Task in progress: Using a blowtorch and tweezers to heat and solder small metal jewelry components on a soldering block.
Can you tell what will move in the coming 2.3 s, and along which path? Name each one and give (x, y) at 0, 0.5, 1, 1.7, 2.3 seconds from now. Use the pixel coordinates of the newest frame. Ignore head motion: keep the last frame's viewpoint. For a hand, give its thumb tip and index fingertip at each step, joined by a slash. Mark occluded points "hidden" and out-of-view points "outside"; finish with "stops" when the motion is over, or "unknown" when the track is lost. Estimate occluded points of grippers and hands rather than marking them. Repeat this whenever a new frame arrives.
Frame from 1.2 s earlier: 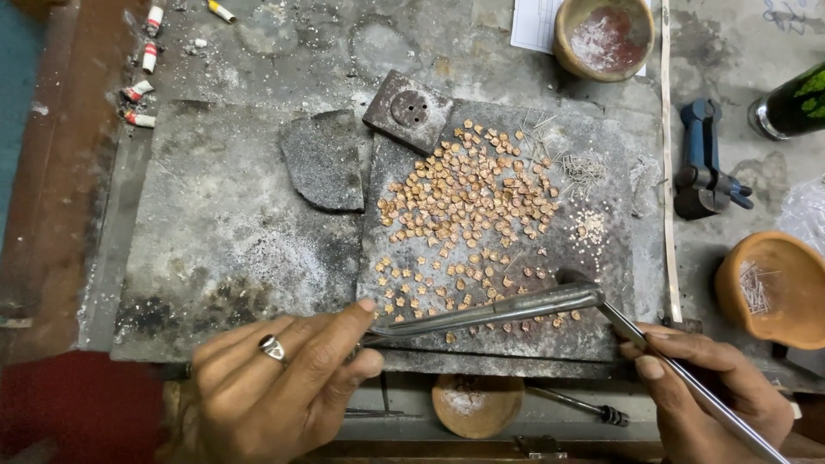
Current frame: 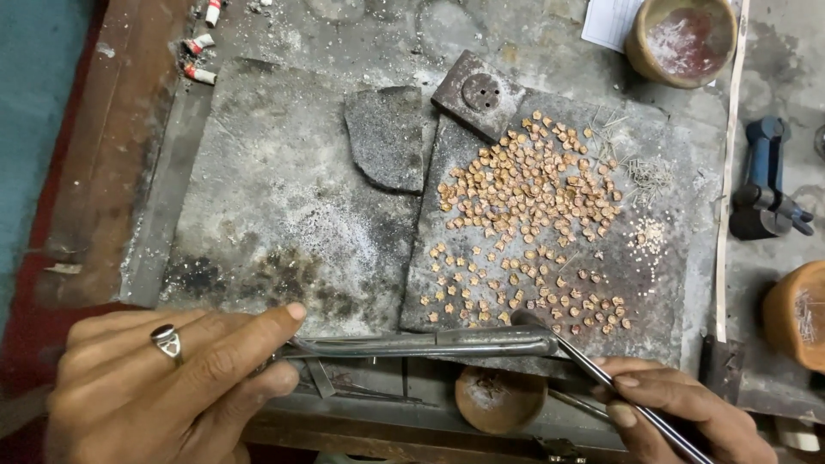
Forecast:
metal blowtorch: (425, 344) (427, 340) (427, 340) (427, 336) (368, 292)
steel tweezers: (634, 402) (635, 403) (630, 401) (629, 400) (607, 389)
left hand: (293, 366)/(302, 314) (300, 370)/(307, 314) (306, 368)/(309, 314) (305, 361)/(312, 314) (202, 346)/(211, 258)

